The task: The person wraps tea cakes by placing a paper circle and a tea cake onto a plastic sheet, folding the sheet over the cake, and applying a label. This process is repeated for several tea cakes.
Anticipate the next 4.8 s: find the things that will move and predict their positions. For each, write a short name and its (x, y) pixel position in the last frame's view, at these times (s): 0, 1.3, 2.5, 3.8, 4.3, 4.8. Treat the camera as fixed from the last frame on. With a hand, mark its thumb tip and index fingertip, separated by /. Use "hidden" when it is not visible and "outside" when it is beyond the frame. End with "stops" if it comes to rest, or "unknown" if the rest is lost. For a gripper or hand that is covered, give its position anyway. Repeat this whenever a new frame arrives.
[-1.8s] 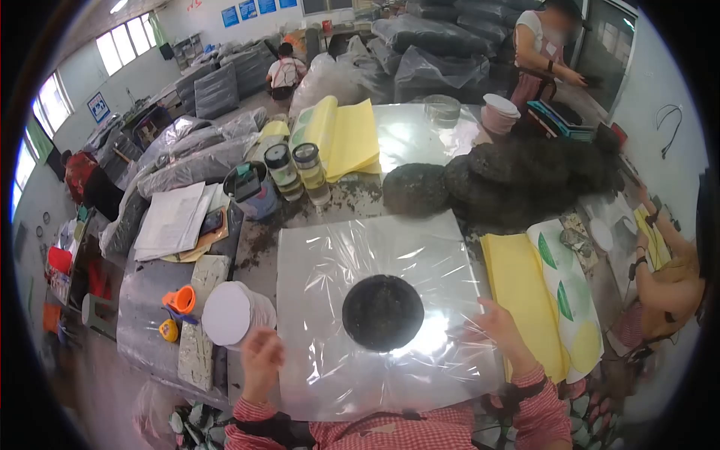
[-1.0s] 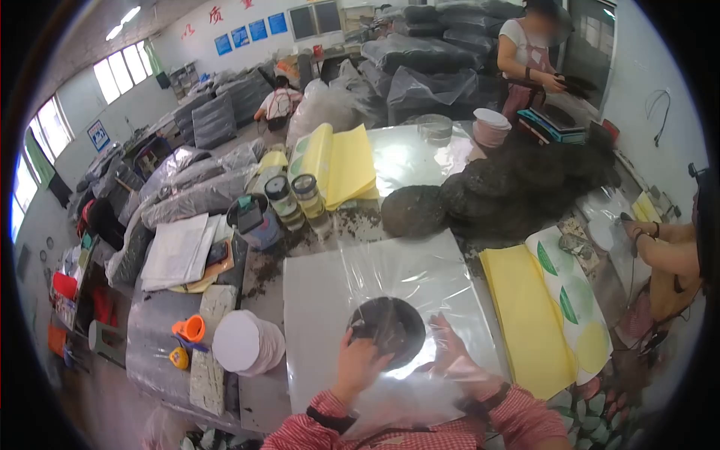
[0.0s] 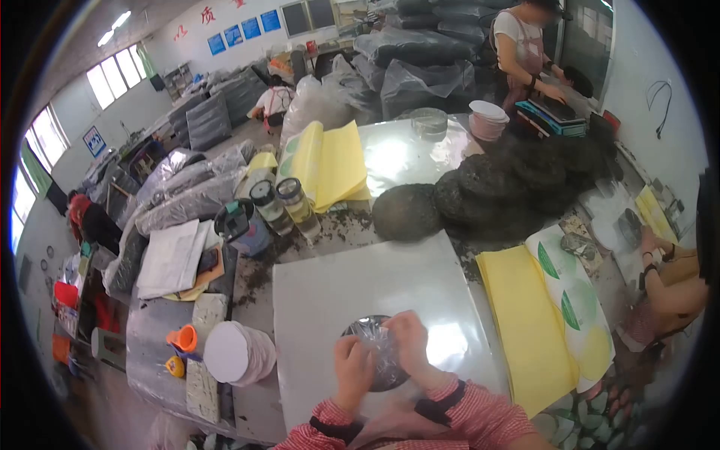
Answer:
metal ring mold: (377, 353) (377, 353) (396, 382) (331, 442) (372, 342) (372, 342)
dark round tea cake: (377, 352) (377, 352) (355, 375) hidden hidden hidden
clear plastic sheet: (377, 349) (377, 352) (355, 375) hidden hidden hidden
round green label: (582, 307) (578, 301) (334, 391) hidden hidden hidden
left hand: (378, 360)/(365, 338) (398, 366)/(382, 334) (358, 399)/(353, 378) (287, 403)/(287, 401) (244, 380)/(228, 364) (237, 377)/(235, 371)
right hand: (391, 322)/(389, 323) (565, 325)/(577, 311) (367, 368)/(366, 342) outside/(361, 445) (440, 443)/(433, 432) (383, 230)/(394, 205)

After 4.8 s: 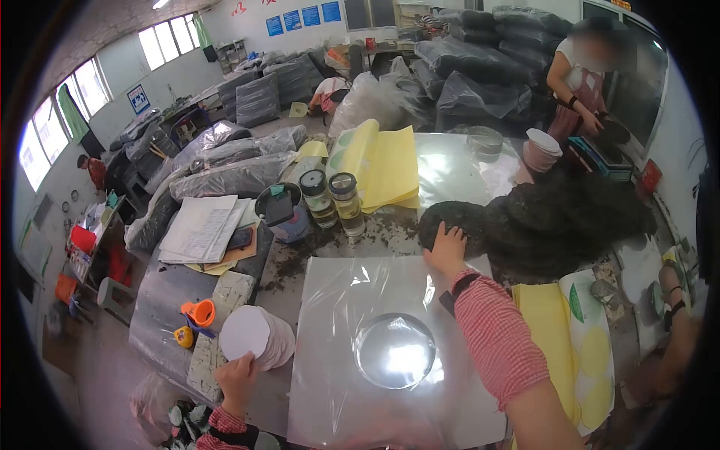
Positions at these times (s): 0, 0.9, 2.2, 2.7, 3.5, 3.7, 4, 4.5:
dark round tea cake: (452, 226) (393, 350) (398, 354) stops
clear plastic sheet: (394, 349) (394, 349) (400, 352) (401, 347) (406, 356) stops
round green label: hidden hidden hidden hidden (591, 301) (591, 301) (588, 300) (464, 356)
left hand: (251, 364)/(250, 358) (384, 364)/(385, 322) (385, 394)/(389, 363) (395, 367)/(375, 317) (408, 373)/(409, 345) (416, 378)/(414, 343) stops
right hand: (429, 243)/(444, 221) (399, 362)/(407, 322) (416, 397)/(443, 345) (407, 361)/(402, 344) (405, 363)/(408, 355) (443, 360)/(446, 358) (569, 312)/(574, 305) (439, 377)/(452, 352)

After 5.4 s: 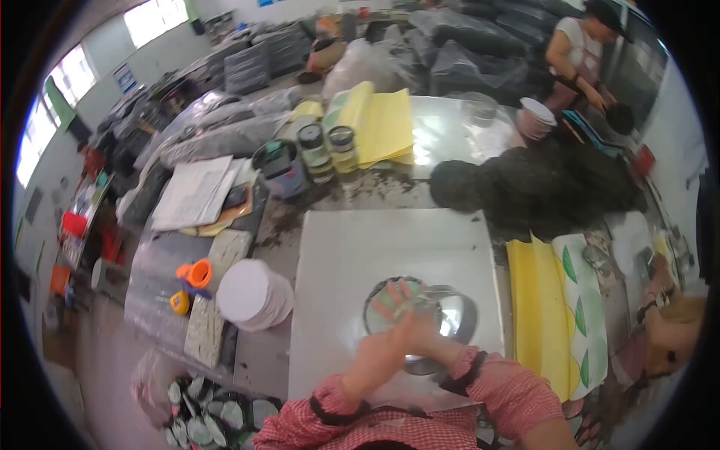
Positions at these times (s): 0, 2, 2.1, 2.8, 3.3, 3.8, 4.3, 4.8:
metal ring mold: (434, 328) (398, 307) stops
dark round tea cake: hidden (462, 180) (462, 180) (472, 193) (395, 298) stops
white paper circle: (243, 290) (244, 288) (245, 290) (402, 299) hidden hidden hidden hidden
left hand: (402, 340)/(406, 310) (264, 311)/(252, 294) (266, 314)/(258, 298) (399, 335)/(406, 325) (388, 324)/(384, 267) (387, 303)/(387, 275) (308, 320)/(309, 303) (397, 327)/(388, 314)
right hand: (382, 334)/(376, 301) (440, 422)/(431, 413) (472, 390)/(468, 377) (502, 244)/(497, 217) (404, 313)/(408, 271) (407, 306)/(408, 284) (513, 292)/(527, 269) (414, 348)/(444, 302)

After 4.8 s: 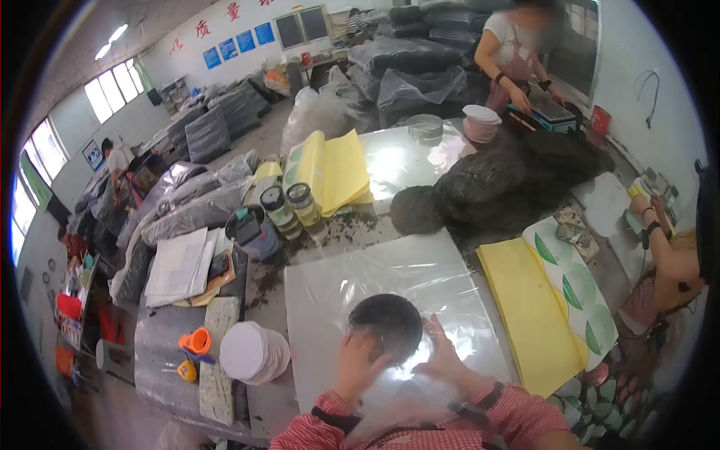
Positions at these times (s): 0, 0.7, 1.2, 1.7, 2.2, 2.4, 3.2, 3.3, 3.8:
dark round tea cake: (385, 328) (390, 337) stops
clear plastic sheet: (384, 326) (388, 327) (396, 337) stops
round green label: hidden hidden (597, 327) (597, 327) (601, 326) (602, 329) (631, 335) (581, 287) (396, 331)
left hand: (387, 354)/(376, 344) (390, 338)/(377, 315) (393, 347)/(392, 335) (409, 358)/(400, 325) (408, 357)/(399, 324) (409, 357)/(400, 324) (410, 354)/(401, 323) (410, 353)/(403, 324) (404, 351)/(404, 333)
right hand: (409, 368)/(427, 320) (405, 320)/(407, 304) (400, 334)/(397, 330) (534, 330)/(538, 323) (590, 343)/(593, 339) (589, 344)/(592, 341) (630, 340)/(632, 336) (567, 331)/(574, 319) (398, 335)/(395, 311)

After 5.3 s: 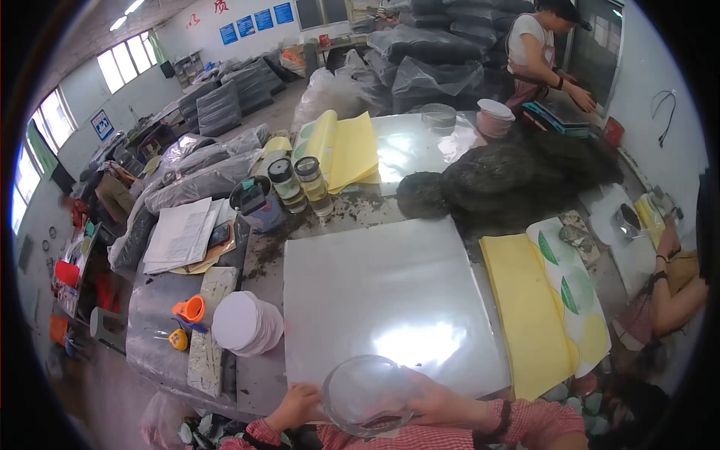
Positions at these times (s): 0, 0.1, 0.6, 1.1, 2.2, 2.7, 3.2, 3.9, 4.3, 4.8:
metal ring mold: (368, 395) (369, 393) (378, 311) stops
dark round tea cake: (483, 175) (483, 175) (483, 175) (483, 175) (377, 309) stops
clear plastic sheet: (385, 313) (384, 312) (381, 318) (381, 313) (381, 313) (381, 313) (382, 311) (379, 296) (382, 291) (378, 310)
left hand: (324, 411)/(323, 404) (322, 408)/(322, 403) (327, 395)/(329, 387) (260, 339)/(256, 327) (373, 332)/(367, 287) (367, 329)/(362, 297) (294, 331)/(291, 321) (369, 314)/(347, 286) (383, 309)/(357, 279) (376, 313)/(370, 289)
right hand: (405, 420)/(394, 402) (406, 421)/(392, 402) (405, 356)/(408, 332) (501, 208)/(497, 192) (387, 314)/(384, 286) (388, 322)/(388, 298) (503, 258)/(510, 240) (380, 313)/(371, 297) (408, 261)/(409, 247) (381, 319)/(377, 306)

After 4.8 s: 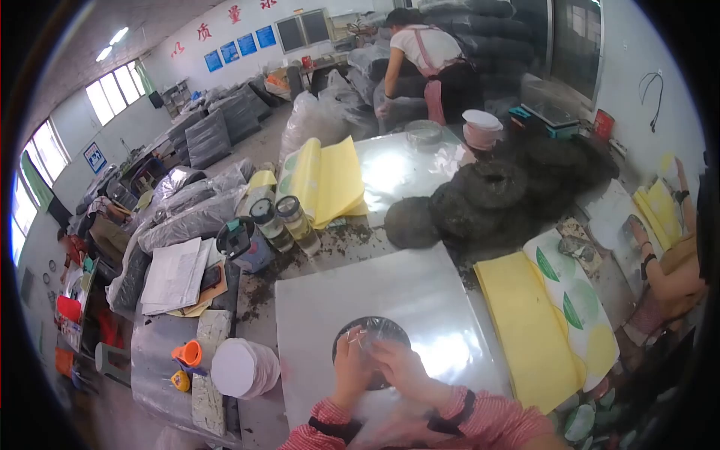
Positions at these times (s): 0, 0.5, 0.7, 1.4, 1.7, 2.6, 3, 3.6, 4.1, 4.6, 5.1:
metal ring mold: (372, 352) (372, 352) (372, 352) (372, 352) (372, 352) (405, 365) (368, 395) (362, 444) outside (371, 348) (371, 348)
round green label: (581, 306) (582, 304) (580, 304) (623, 305) (412, 339) (365, 356) hidden hidden hidden hidden hidden
left hand: (368, 355)/(360, 333) (390, 367)/(376, 336) (390, 367)/(376, 335) (390, 366)/(376, 334) (390, 368)/(386, 342) (359, 378)/(352, 355) (339, 416)/(330, 402) outside/(321, 445) (316, 436)/(319, 431) (265, 399)/(257, 387) (256, 391)/(250, 378)
right hand: (373, 361)/(369, 349) (557, 322)/(565, 310) (567, 320)/(573, 312) (633, 310)/(631, 312) (433, 361)/(442, 324) (360, 378)/(342, 352) (355, 403)/(348, 389) outside/(386, 447) outside (488, 338)/(490, 324) (512, 188)/(516, 196)

